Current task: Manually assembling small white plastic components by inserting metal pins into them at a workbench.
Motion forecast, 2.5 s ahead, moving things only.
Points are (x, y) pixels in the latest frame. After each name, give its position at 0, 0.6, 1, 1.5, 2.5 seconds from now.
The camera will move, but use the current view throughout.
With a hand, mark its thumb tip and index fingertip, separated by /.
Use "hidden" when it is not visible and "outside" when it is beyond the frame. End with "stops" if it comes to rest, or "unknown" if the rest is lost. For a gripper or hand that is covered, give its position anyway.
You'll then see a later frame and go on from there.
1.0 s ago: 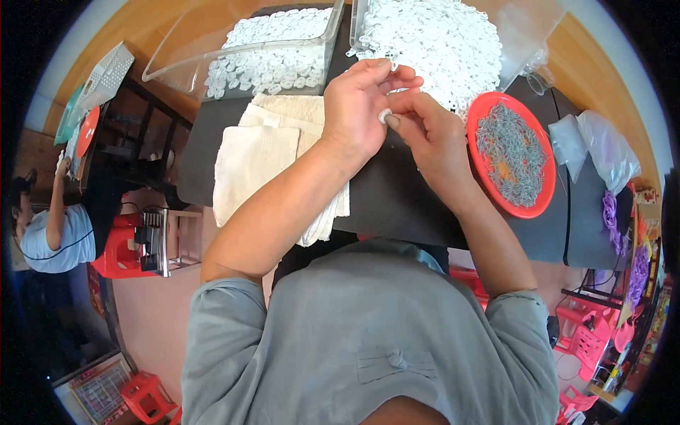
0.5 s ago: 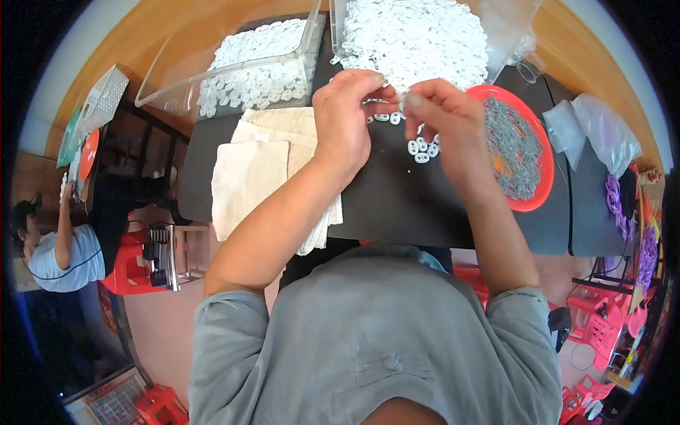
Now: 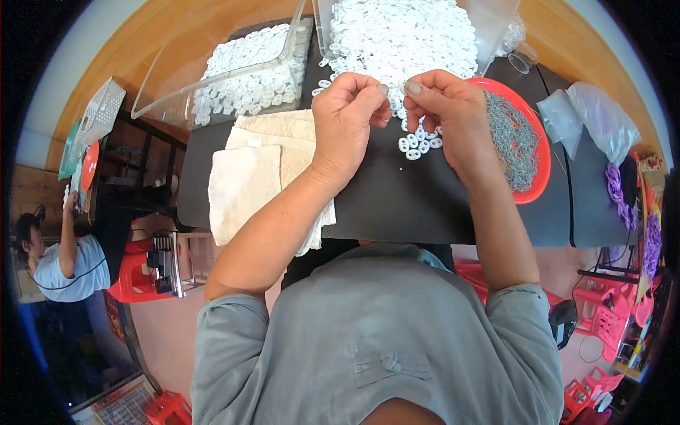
small white plastic component: (402, 90) (402, 93) (406, 97) (402, 98) (396, 113)
left hand: (379, 86)/(383, 93) (390, 90)/(393, 91) (409, 110)/(409, 89) (408, 112)/(404, 88) (407, 124)/(398, 109)
right hand: (412, 85)/(407, 92) (412, 86)/(409, 94) (418, 92)/(416, 107) (415, 93)/(411, 106) (409, 110)/(405, 122)

